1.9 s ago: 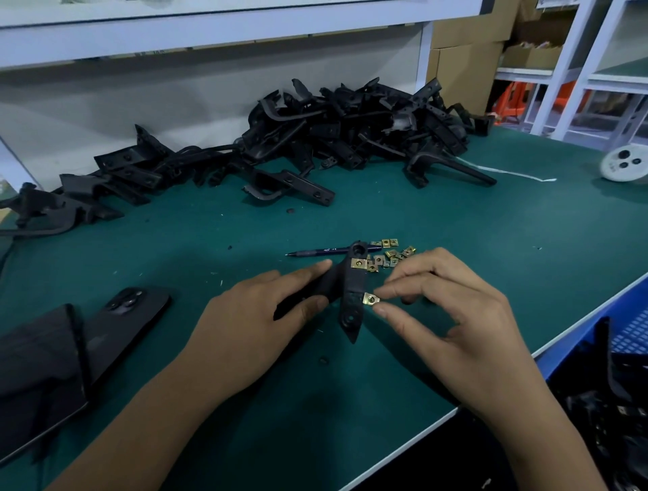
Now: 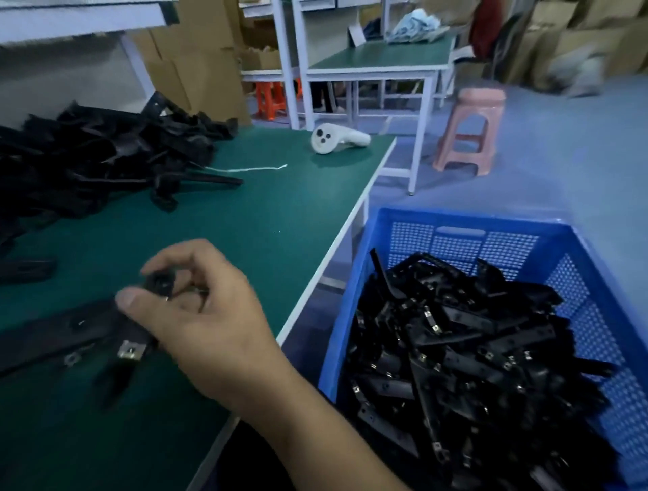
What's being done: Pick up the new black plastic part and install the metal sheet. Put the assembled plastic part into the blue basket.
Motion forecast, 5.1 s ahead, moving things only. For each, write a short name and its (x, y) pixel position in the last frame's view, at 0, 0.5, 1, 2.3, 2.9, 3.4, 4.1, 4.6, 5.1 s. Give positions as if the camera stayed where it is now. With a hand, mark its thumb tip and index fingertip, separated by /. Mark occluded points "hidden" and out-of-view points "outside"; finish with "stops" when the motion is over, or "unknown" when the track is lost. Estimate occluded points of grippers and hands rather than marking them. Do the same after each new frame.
black plastic bracket: outside outside outside outside outside outside (41, 405) (55, 393) (46, 395)
brass metal clip: hidden hidden hidden hidden hidden hidden hidden (78, 366) (67, 381)

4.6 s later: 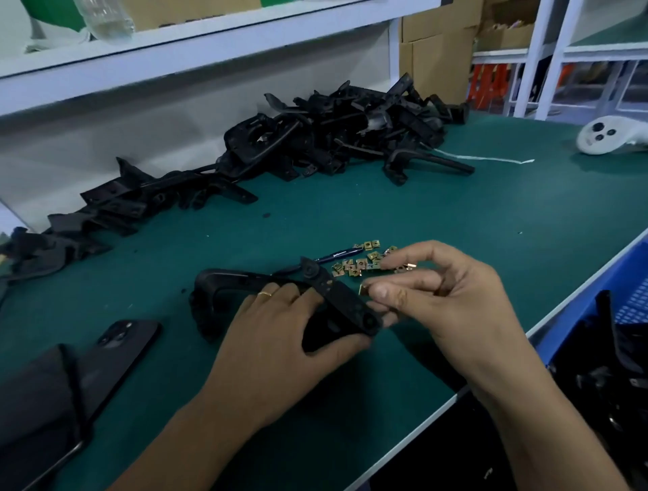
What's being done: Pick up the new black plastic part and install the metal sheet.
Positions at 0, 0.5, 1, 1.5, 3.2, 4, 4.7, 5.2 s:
black plastic bracket: (336, 301) (335, 300) (343, 309) (339, 308) (340, 325) (344, 327) (300, 279) (304, 281)
black plastic bracket: (218, 289) (207, 292) (198, 293) stops
brass metal clip: (362, 290) (356, 297) (359, 289) (351, 293) (362, 311) (354, 303) (299, 256) (305, 259)
left hand: (367, 332)/(336, 307) (374, 343)/(334, 318) (352, 368)/(337, 289) (341, 361)/(330, 288) (338, 378)/(350, 309) (358, 376)/(367, 312) (335, 316)/(310, 259) (336, 323)/(306, 266)
right hand: (379, 290)/(384, 268) (370, 297)/(377, 277) (372, 289)/(375, 270) (360, 298)/(371, 284) (370, 324)/(371, 292) (365, 301)/(349, 282) (409, 297)/(410, 289) (417, 280)/(418, 286)

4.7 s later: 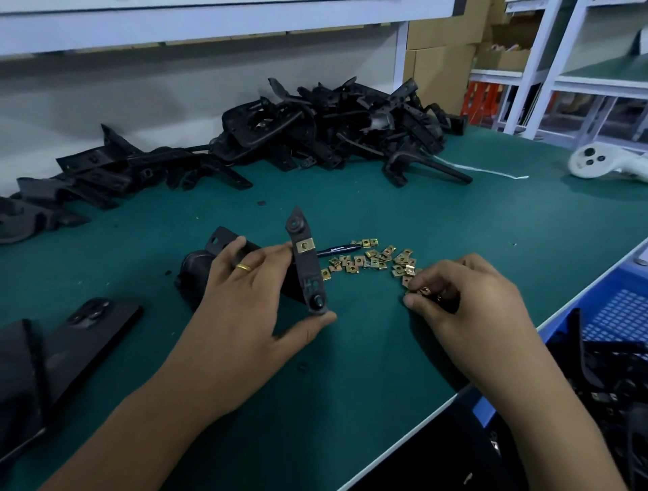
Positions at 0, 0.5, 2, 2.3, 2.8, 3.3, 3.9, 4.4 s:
black plastic bracket: (304, 268) (308, 271) (303, 270) (304, 270) (311, 275) (313, 276) (314, 275) (326, 281)
brass metal clip: (305, 245) (310, 248) (305, 246) (305, 247) (313, 252) (315, 254) (315, 252) (331, 259)
brass metal clip: hidden (415, 276) (419, 274) (424, 266) (403, 279) (398, 271) (361, 285) (342, 299)
left hand: (339, 310)/(314, 249) (337, 317)/(309, 256) (335, 313)/(305, 256) (335, 314)/(306, 256) (339, 320)/(311, 260) (340, 323)/(312, 263) (338, 325)/(311, 264) (342, 332)/(319, 266)
right hand: (407, 298)/(410, 290) (418, 281)/(418, 287) (422, 278)/(424, 272) (435, 262)/(429, 262) (410, 277)/(408, 283) (397, 274)/(411, 286) (373, 273)/(373, 294) (349, 280)/(365, 320)

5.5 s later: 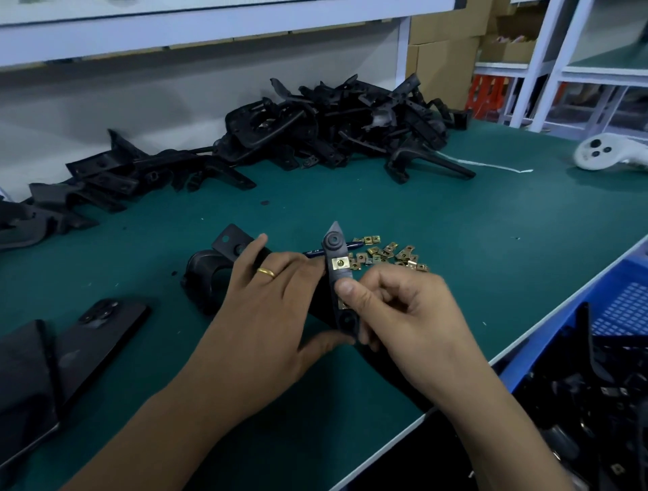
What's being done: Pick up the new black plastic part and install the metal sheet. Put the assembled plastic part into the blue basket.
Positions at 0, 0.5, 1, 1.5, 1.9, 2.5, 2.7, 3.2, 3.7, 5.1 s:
black plastic bracket: (336, 282) outside hidden hidden hidden hidden hidden hidden hidden hidden
black plastic bracket: (204, 275) (248, 279) (273, 280) (277, 266) (289, 280) (275, 257) (275, 256) (274, 255) (276, 258) (282, 278)
brass metal clip: (341, 263) outside hidden hidden hidden hidden hidden hidden hidden hidden
brass metal clip: (342, 303) outside hidden hidden hidden hidden hidden hidden hidden hidden
brass metal clip: hidden hidden hidden hidden (356, 291) (346, 276) (345, 275) (346, 271) (352, 269) (338, 300)
right hand: (336, 289)/(364, 323) outside (490, 253)/(484, 259) (384, 307)/(392, 298) (362, 295)/(366, 289) (335, 293)/(357, 276) (335, 293)/(359, 280) (339, 292)/(365, 288) (343, 287)/(371, 283) (334, 320)/(332, 281)

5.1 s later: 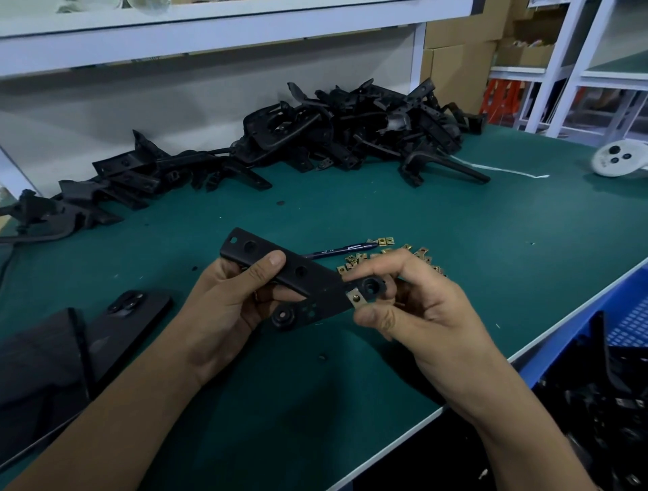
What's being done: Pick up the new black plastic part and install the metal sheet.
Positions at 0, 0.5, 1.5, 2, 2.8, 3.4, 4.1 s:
black plastic bracket: (301, 275) (300, 271) (305, 277) (281, 251) (282, 243) (289, 246) (286, 249)
brass metal clip: (355, 297) (356, 290) (362, 301) (337, 254) (347, 240) (351, 242) (359, 254)
brass metal clip: hidden (451, 291) (449, 292) (407, 271) (339, 277) (337, 275) (338, 285)
left hand: (280, 257)/(289, 270) (275, 254)/(288, 263) (281, 258)/(289, 265) (253, 246)/(258, 249) (252, 242)/(262, 238) (258, 245)/(267, 246) (259, 247)/(269, 247)
right hand: (352, 316)/(350, 279) (470, 253)/(463, 257) (450, 299)/(445, 289) (406, 284)/(410, 281) (339, 286)/(337, 279) (338, 287)/(335, 282) (338, 297)/(341, 289)

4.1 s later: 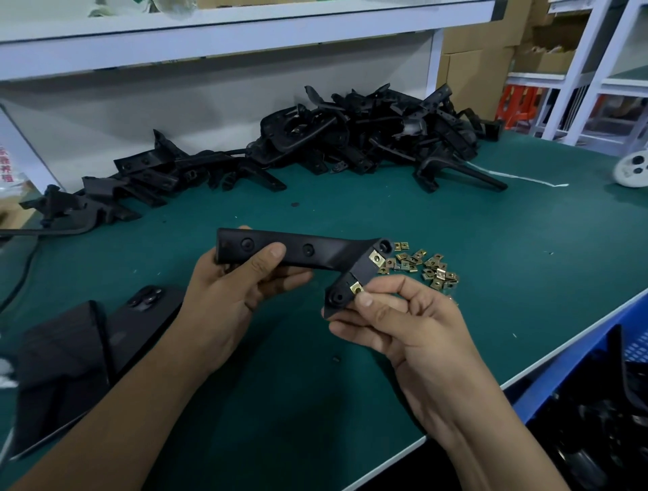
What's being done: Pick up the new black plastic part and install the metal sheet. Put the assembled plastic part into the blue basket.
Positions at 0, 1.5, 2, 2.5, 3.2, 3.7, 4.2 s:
black plastic bracket: (309, 251) (382, 226) outside hidden hidden hidden hidden
brass metal clip: (377, 258) (435, 243) hidden hidden hidden hidden hidden
left hand: (278, 248)/(288, 248) (254, 241)/(278, 241) unknown
right hand: (356, 300)/(358, 292) (409, 257)/(395, 282) outside (444, 285)/(450, 279) (441, 297)/(446, 282) unknown

